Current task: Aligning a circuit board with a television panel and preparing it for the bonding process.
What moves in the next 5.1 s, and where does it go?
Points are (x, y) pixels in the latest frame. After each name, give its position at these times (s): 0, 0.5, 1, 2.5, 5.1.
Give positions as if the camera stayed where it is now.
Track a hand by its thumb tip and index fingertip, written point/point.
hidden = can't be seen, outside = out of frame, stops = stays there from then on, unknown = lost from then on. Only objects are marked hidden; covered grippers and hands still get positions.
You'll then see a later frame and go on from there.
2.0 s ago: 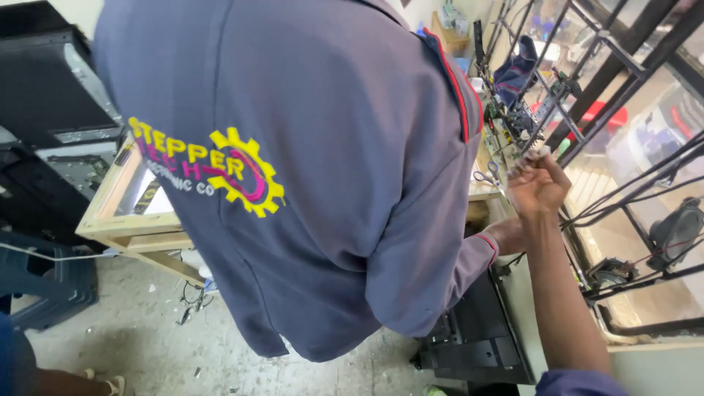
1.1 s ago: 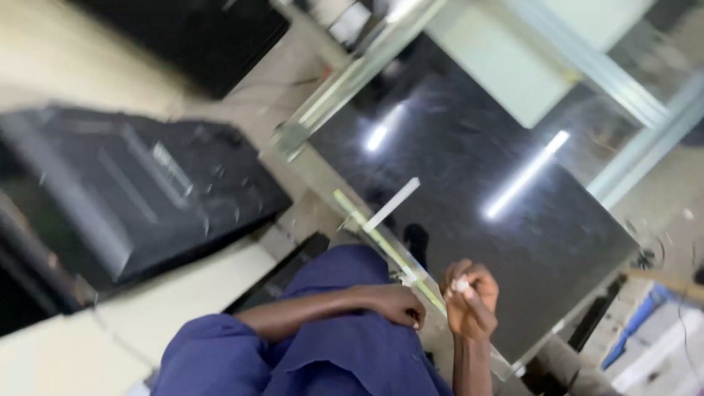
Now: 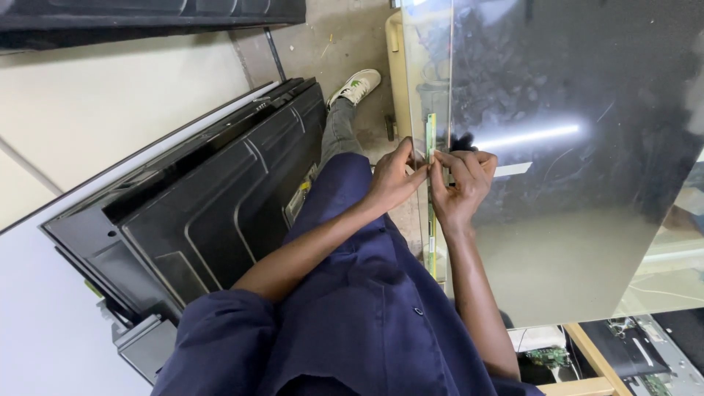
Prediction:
small white cotton wad: (433, 157) (433, 150) (435, 134) hidden hidden
right hand: (435, 153)/(434, 153) (436, 147)/(434, 149) (439, 138)/(435, 139) (445, 161)/(448, 161) outside

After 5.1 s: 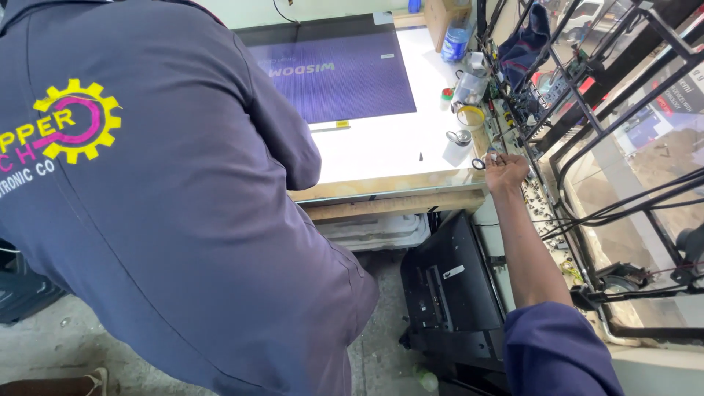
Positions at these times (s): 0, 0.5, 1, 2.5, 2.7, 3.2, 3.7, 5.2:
right hand: (511, 153)/(504, 151) (505, 138)/(505, 145) (573, 202)/(571, 192) (479, 83)/(483, 83) (481, 81)/(483, 84) (478, 75)/(489, 76) (482, 151)/(493, 141) (498, 244)/(501, 227)

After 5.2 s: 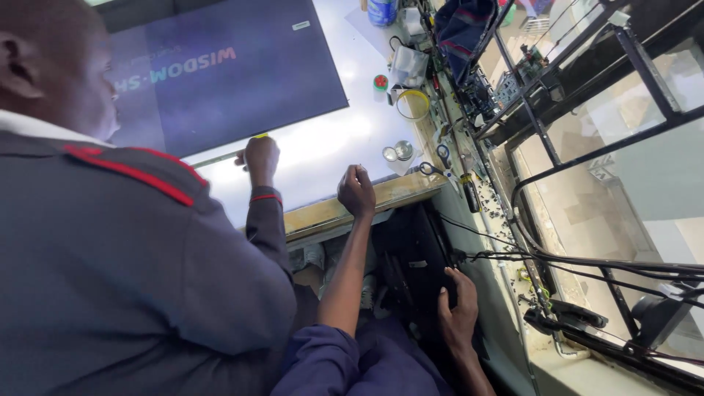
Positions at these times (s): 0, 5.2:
left hand: (359, 168)/(364, 176) outside
right hand: (447, 289)/(448, 270) outside

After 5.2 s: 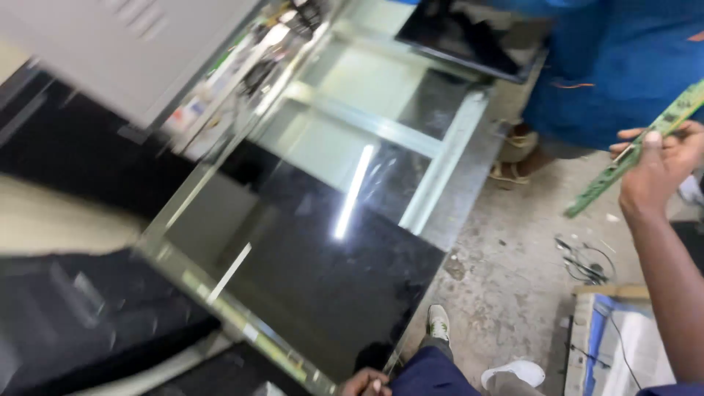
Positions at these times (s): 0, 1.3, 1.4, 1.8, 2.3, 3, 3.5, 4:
long green circuit board strip: (638, 148) (212, 353) (213, 347) (189, 306) (194, 289) stops
left hand: (379, 378)/(387, 381) (167, 357)/(182, 341) (164, 348)/(181, 335) (174, 295)/(153, 298) (188, 291)/(186, 286) (184, 289)/(181, 287) stops
right hand: (654, 136)/(670, 130) (221, 367)/(191, 349) (219, 361)/(192, 340) (189, 309)/(181, 300) (195, 297)/(189, 288) stops

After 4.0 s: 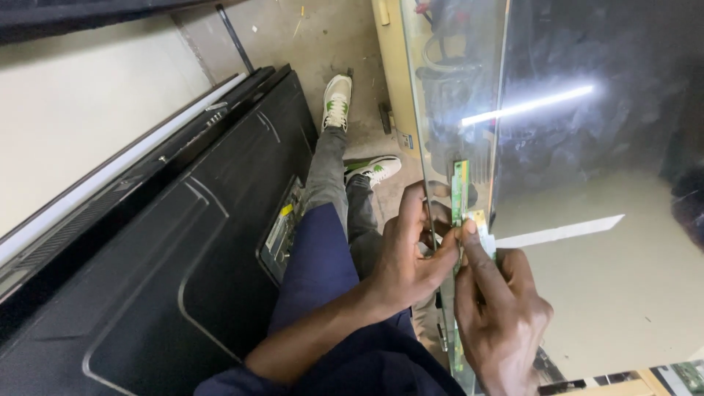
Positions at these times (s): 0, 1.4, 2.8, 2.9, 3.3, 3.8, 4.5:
long green circuit board strip: (488, 246) (487, 248) (493, 248) (492, 239) (493, 244) (495, 240) (495, 231)
right hand: (468, 260)/(471, 230) (464, 258)/(468, 230) (469, 260)/(472, 228) (470, 253)/(473, 220) (474, 259)/(473, 224) (473, 256)/(477, 218) (474, 247)/(475, 209)

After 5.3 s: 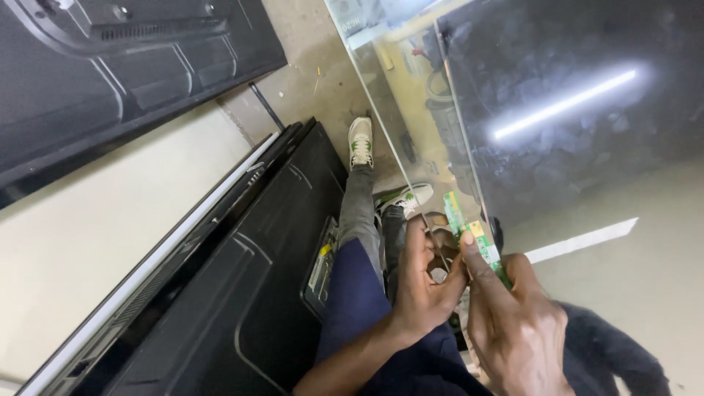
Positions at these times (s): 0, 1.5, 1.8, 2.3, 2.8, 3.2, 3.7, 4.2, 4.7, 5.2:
left hand: (467, 252)/(452, 224) (465, 252)/(446, 213) (465, 254)/(441, 208) (463, 252)/(442, 227) (462, 252)/(446, 224) (461, 253)/(445, 224) (462, 253)/(447, 226) (462, 253)/(446, 220) (463, 252)/(446, 231) (461, 252)/(446, 225)
right hand: (483, 275)/(473, 235) (488, 280)/(467, 247) (487, 281)/(468, 248) (488, 282)/(471, 251) (489, 284)/(468, 250) (487, 283)/(469, 245) (483, 282)/(466, 247) (487, 282)/(465, 244) (478, 277)/(465, 237) (480, 269)/(463, 232)

